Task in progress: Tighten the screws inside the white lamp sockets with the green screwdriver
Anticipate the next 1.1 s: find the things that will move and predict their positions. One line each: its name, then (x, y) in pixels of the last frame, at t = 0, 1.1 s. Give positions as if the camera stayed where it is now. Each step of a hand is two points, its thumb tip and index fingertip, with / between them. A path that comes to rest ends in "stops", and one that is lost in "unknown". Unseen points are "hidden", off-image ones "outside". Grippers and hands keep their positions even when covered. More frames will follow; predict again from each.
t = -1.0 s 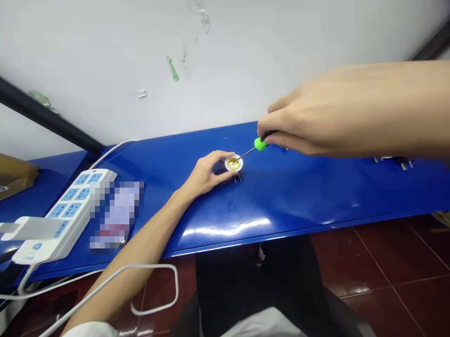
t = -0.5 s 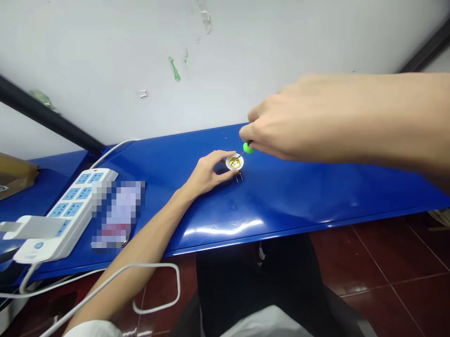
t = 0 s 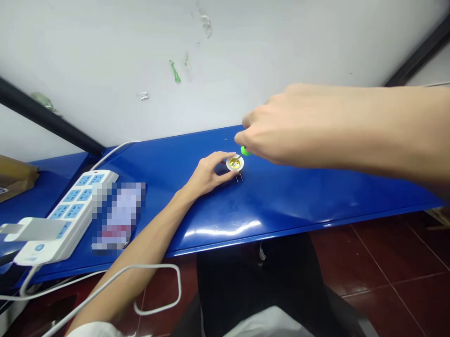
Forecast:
right hand: (267, 159)/(276, 163) (256, 160)/(248, 158)

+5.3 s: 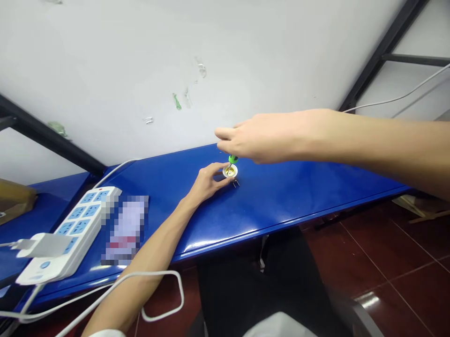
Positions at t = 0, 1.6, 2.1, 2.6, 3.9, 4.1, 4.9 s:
green-handled screwdriver: (233, 159) (236, 157) (240, 158) (282, 131) (236, 158) stops
left hand: (235, 178)/(232, 166) (235, 178)/(233, 166) (235, 179)/(234, 166) (234, 179)/(233, 165) (232, 179)/(232, 177) stops
right hand: (245, 149)/(237, 155) (242, 150)/(248, 152) (253, 157)/(258, 160) (277, 146)/(284, 146) (230, 182)/(231, 168) stops

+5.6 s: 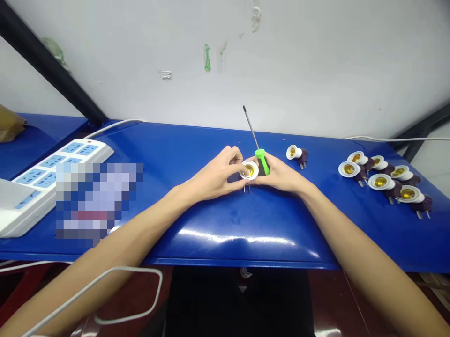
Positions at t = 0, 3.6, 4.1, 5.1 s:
green-handled screwdriver: (260, 154) hidden (302, 122) (284, 152)
left hand: (247, 180)/(248, 176) (286, 114)/(283, 112) (233, 129)/(225, 127) (239, 147)/(239, 140)

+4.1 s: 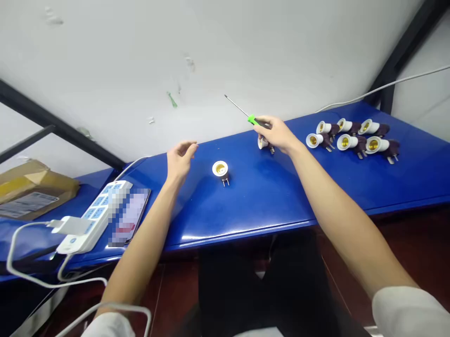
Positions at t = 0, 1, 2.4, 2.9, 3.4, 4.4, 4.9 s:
green-handled screwdriver: (252, 120) (245, 148) (244, 148) (244, 149) (243, 151) (243, 151) (244, 147)
left hand: (200, 145)/(197, 144) (211, 155)/(211, 150) (212, 156)/(212, 150) (212, 157)/(214, 153) (213, 158)/(215, 154) (213, 159)/(215, 155) (210, 156)/(211, 148)
right hand: (248, 127)/(251, 123) (243, 146)/(247, 148) (242, 148)/(247, 149) (240, 149)/(247, 151) (239, 150)/(246, 153) (240, 151)/(247, 153) (240, 147)/(247, 149)

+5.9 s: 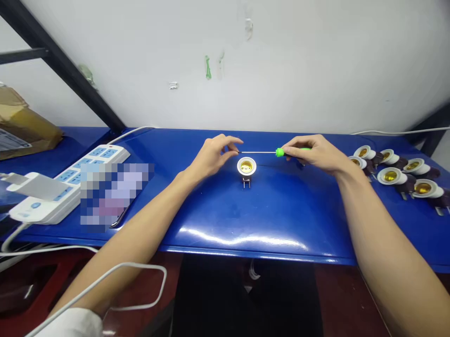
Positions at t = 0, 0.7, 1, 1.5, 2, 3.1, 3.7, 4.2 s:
left hand: (236, 153)/(243, 144) (235, 154)/(243, 147) (235, 154)/(243, 148) (236, 155)/(242, 145) (238, 152)/(239, 145) (237, 149)/(238, 150) (234, 156)/(238, 159) (232, 158)/(236, 161)
right hand: (279, 150)/(280, 155) (277, 152)/(279, 157) (277, 151)/(279, 157) (278, 149)/(278, 154) (282, 147)/(282, 152) (282, 148)/(282, 152) (274, 156)/(280, 160) (273, 160)/(280, 161)

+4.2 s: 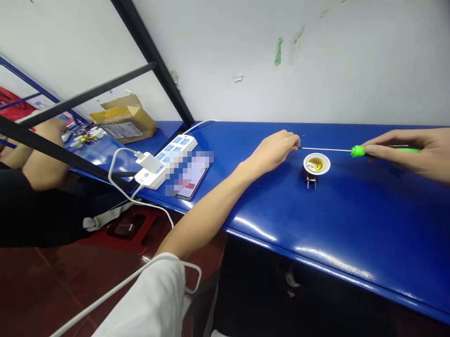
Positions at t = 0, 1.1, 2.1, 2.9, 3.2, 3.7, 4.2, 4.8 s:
green-handled screwdriver: (358, 151) (359, 148) (369, 141) (367, 142) (370, 141) (371, 142) (371, 142) (376, 140)
left hand: (294, 146)/(297, 150) (293, 145)/(295, 149) (300, 140)/(301, 142) (300, 147)/(298, 143) (300, 141)/(300, 141) (301, 139)/(302, 142) (302, 139)/(303, 143) (298, 144)/(302, 137)
right hand: (359, 151)/(363, 154) (358, 144)/(357, 151) (372, 140)/(366, 146) (370, 140)/(364, 146) (376, 138)/(367, 145) (376, 139)/(369, 146) (375, 140)/(371, 148) (380, 137)/(373, 145)

